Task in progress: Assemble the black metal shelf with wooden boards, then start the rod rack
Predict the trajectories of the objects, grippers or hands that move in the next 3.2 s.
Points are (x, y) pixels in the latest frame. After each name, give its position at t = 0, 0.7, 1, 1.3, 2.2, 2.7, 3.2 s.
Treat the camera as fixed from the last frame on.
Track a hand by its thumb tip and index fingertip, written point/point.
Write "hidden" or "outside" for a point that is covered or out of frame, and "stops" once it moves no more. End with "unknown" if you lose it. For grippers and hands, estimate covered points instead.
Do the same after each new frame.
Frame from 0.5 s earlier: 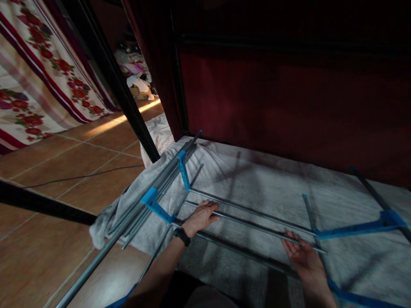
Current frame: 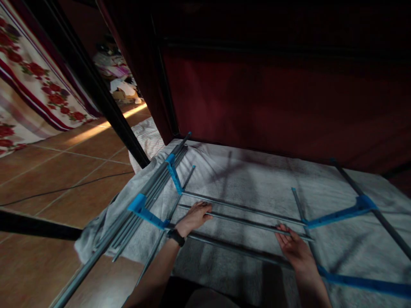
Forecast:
gray metal rod: (243, 222) (235, 217) (235, 218) (234, 219) (234, 218) (237, 217) (239, 219)
right hand: (289, 234)/(288, 230) (287, 227)/(288, 227) (287, 226)/(288, 226) (288, 226)/(288, 226) (289, 226)/(287, 227) (288, 226)/(287, 228) (288, 230)/(290, 229)

